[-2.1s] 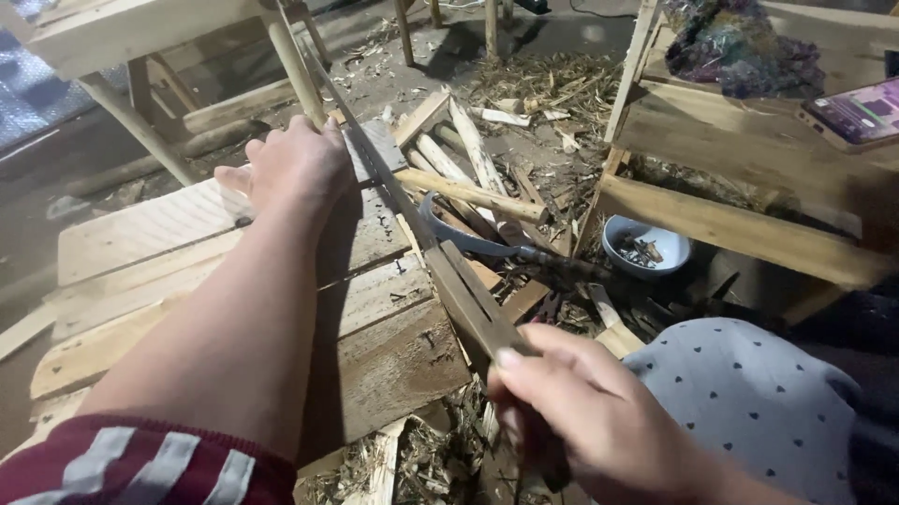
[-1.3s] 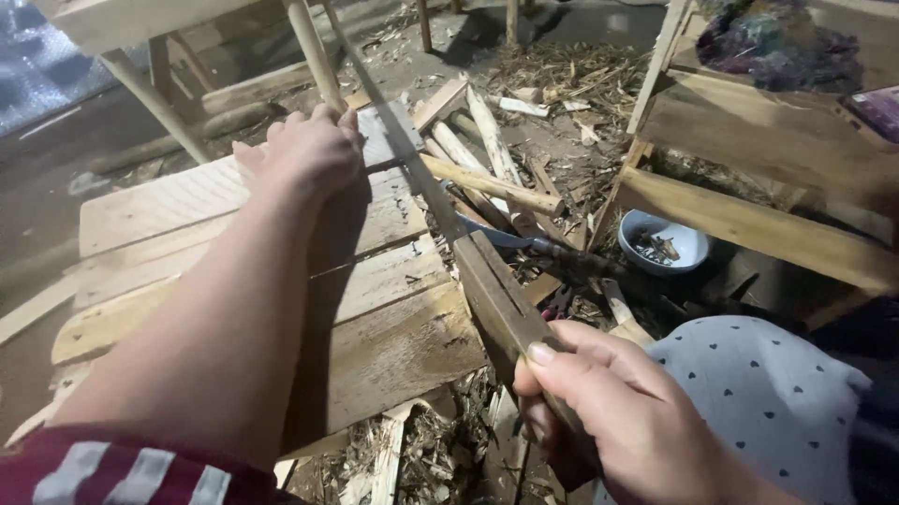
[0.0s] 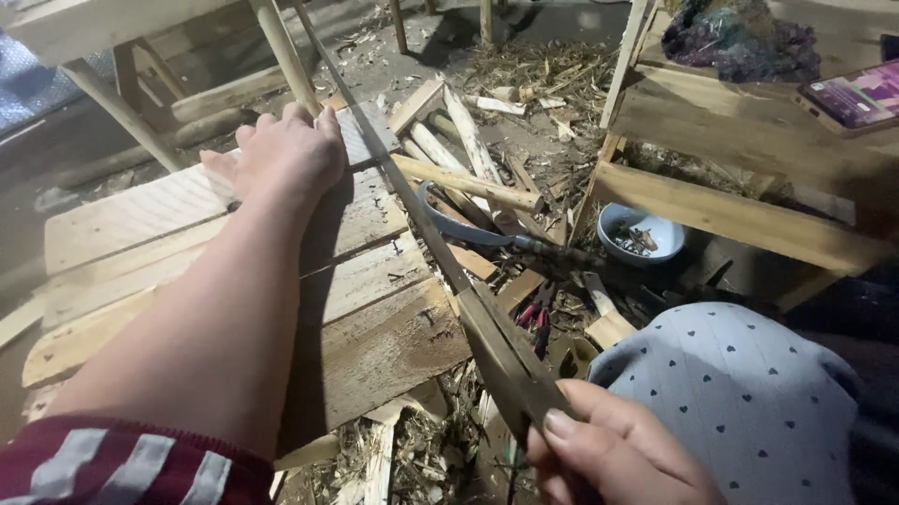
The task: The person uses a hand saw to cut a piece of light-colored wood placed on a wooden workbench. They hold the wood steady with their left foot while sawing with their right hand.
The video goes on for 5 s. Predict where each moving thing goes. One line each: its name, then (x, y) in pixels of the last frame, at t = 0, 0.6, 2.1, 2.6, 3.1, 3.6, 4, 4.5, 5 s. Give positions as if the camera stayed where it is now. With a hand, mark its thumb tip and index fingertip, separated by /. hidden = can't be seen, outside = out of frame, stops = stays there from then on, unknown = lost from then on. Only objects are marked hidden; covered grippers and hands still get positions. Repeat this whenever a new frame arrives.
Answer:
hand saw with wooden handle: (461, 288) (447, 270) (432, 232) (442, 259) (446, 249) (419, 223) (420, 221) (433, 245) (444, 273)
right hand: (552, 427)/(530, 463) (481, 373)/(455, 429) (507, 329)/(497, 386) (506, 327)/(494, 386) (519, 328)/(504, 387) (498, 305)/(489, 374) (493, 306)/(485, 369) (496, 315)/(484, 375) (508, 333)/(496, 388)

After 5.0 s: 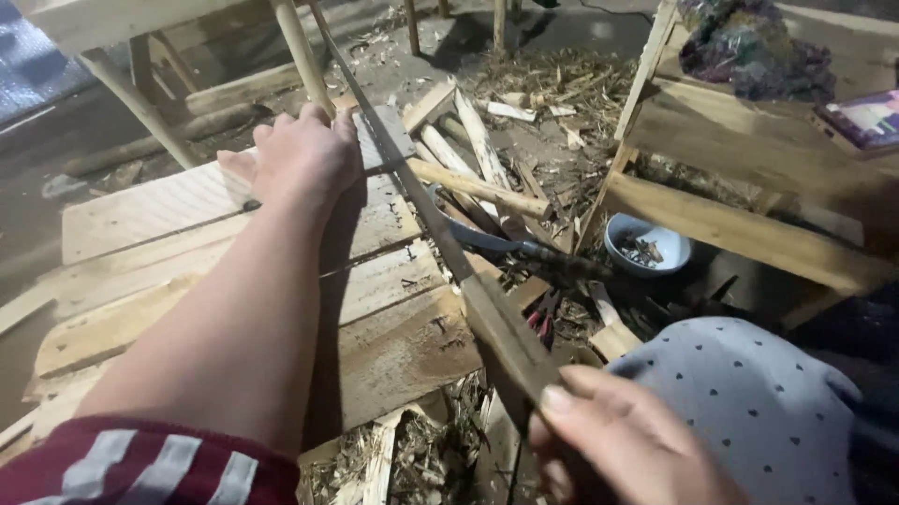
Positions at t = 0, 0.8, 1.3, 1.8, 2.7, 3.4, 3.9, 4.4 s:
hand saw with wooden handle: (466, 281) (491, 228) (481, 212) (458, 231) (489, 194) (604, 282) hidden hidden
wooden stool with plank top: (267, 297) (262, 298) (258, 287) (261, 288) (312, 294) (319, 310) (305, 292) (304, 291)
left hand: (351, 108)/(332, 127) (338, 108)/(324, 125) (285, 134)/(274, 141) (51, 223)/(89, 241) (127, 285)/(133, 309) (309, 133)/(282, 117) (367, 133)/(352, 129) (370, 115)/(350, 121)
right hand: (528, 343)/(514, 397) (583, 325)/(548, 369) (469, 270)/(460, 259) (453, 294)/(447, 279) (513, 261)/(494, 253) (729, 416)/(685, 409) unknown

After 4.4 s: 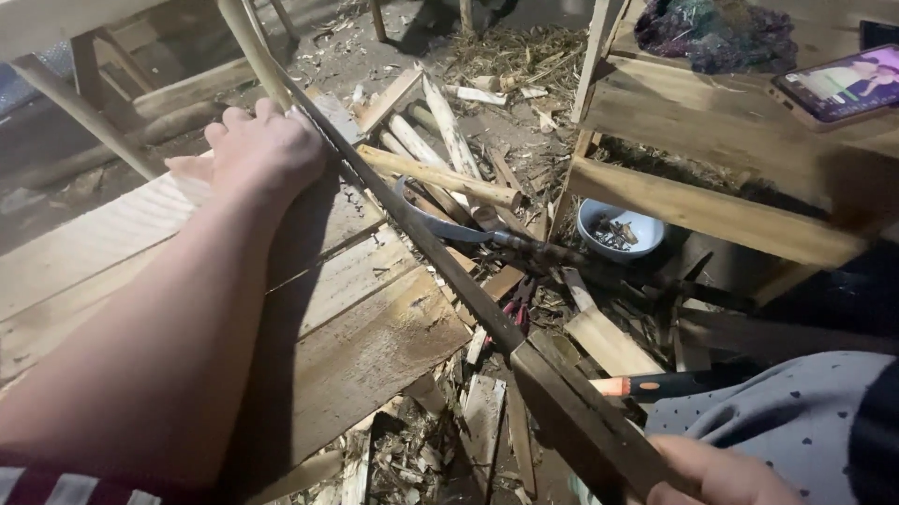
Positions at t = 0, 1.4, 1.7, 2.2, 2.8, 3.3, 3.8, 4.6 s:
hand saw with wooden handle: hidden (450, 270) (453, 275) (420, 226) (439, 247) (411, 217) (390, 210) (406, 230)
wooden stool with plank top: (239, 306) (230, 305) (232, 307) (232, 303) (225, 306) (219, 309) (228, 302) (218, 307)
left hand: (289, 111)/(275, 118) (283, 137)/(264, 118) (320, 135)/(270, 121) (287, 145)/(261, 123) (287, 133)/(254, 121) (274, 143)/(260, 117) (268, 134)/(259, 114) (259, 140)/(257, 118)

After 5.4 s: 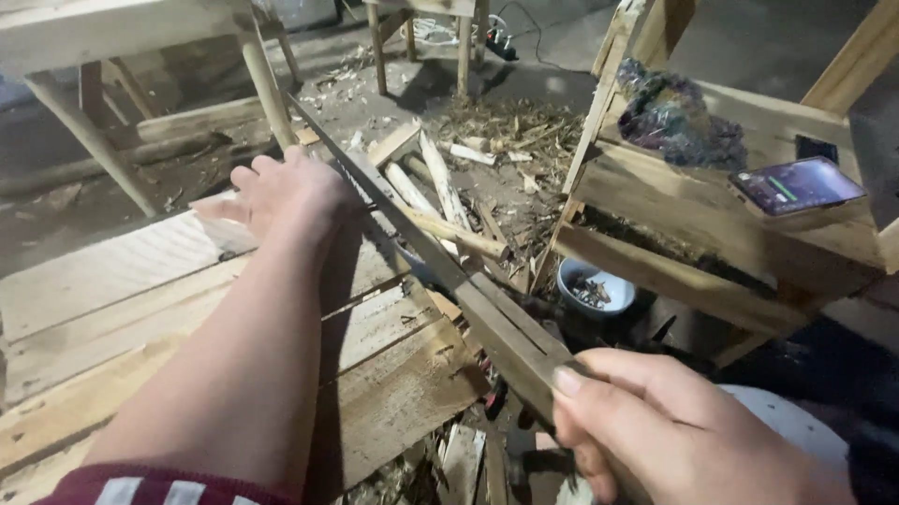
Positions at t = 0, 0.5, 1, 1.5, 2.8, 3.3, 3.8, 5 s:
hand saw with wooden handle: (466, 292) (459, 283) (449, 275) (412, 257) (405, 277) (407, 273) (409, 274) (432, 270)
left hand: (297, 177)/(295, 165) (316, 189)/(298, 161) (320, 191)/(309, 168) (306, 104)/(313, 158) (329, 159)/(302, 173) (341, 154)/(314, 174) (334, 155)/(332, 185) (320, 168)/(334, 194)
right hand: (480, 299)/(488, 359) (470, 301)/(477, 360) (497, 304)/(503, 370) (458, 347)/(480, 381) unknown

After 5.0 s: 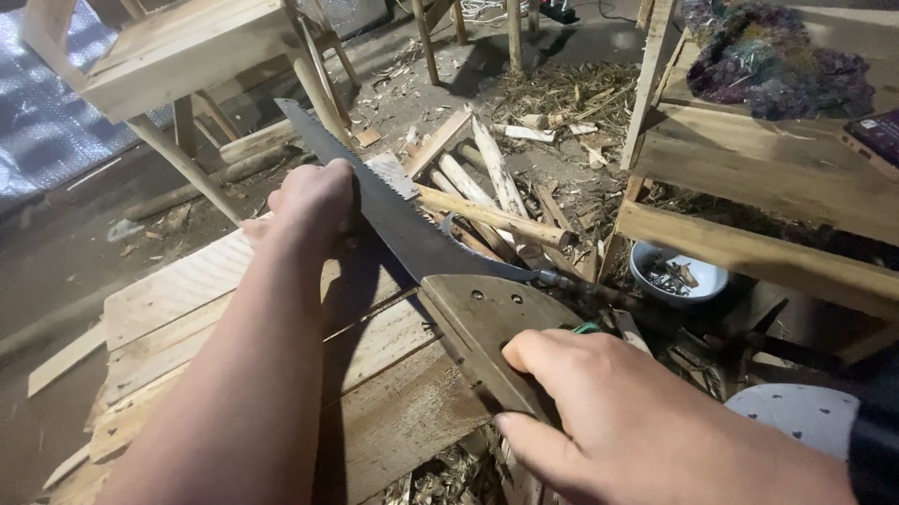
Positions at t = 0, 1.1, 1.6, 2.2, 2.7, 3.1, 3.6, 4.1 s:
hand saw with wooden handle: (444, 281) (510, 260) (489, 268) (487, 267) (511, 321) (500, 322) (472, 324) (459, 300)
left hand: (330, 183)/(352, 206) (347, 170)/(345, 170) (395, 193)/(386, 194) (361, 170)/(360, 172) (348, 154)/(341, 182) (340, 162)/(335, 178) (317, 185)/(323, 179) (320, 171)/(323, 177)
right hand: (500, 423)/(525, 395) (573, 332)/(597, 384) (561, 356)/(561, 378) (562, 342)/(585, 401) (623, 493)/(597, 466) unknown

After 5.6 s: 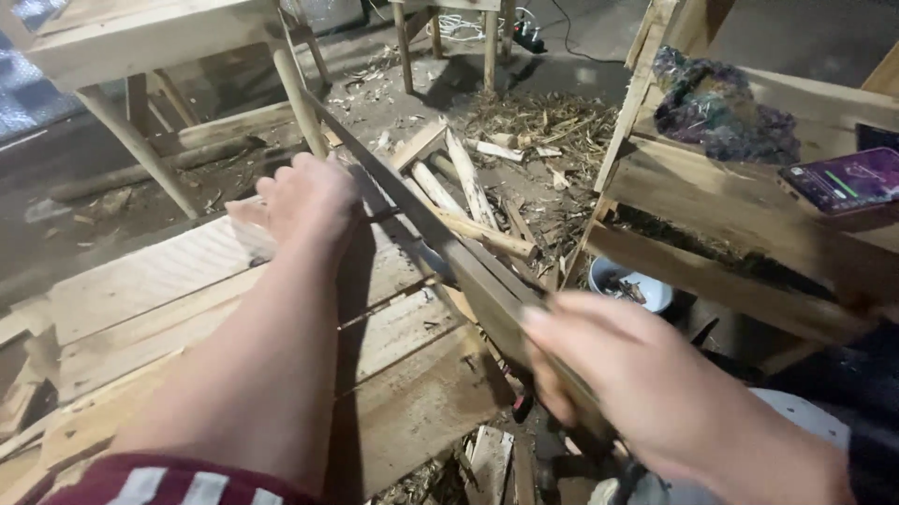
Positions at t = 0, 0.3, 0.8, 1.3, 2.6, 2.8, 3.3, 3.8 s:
hand saw with wooden handle: (458, 258) (481, 290) (480, 296) (490, 320) (493, 344) (490, 345) (510, 364) (496, 337)
left hand: (315, 169)/(318, 176) (322, 166)/(317, 177) (310, 176)/(317, 176) (310, 170)/(318, 174) (315, 160)/(304, 176) (304, 173)/(296, 174) (306, 178)/(297, 172) (300, 182)/(303, 175)
right hand: (526, 317)/(540, 381) (516, 318)/(532, 383) (514, 324)/(526, 392) (509, 331)/(521, 388) (512, 438)/(511, 491) (542, 458)/(542, 502) (598, 477)/outside (489, 416)/(481, 458)

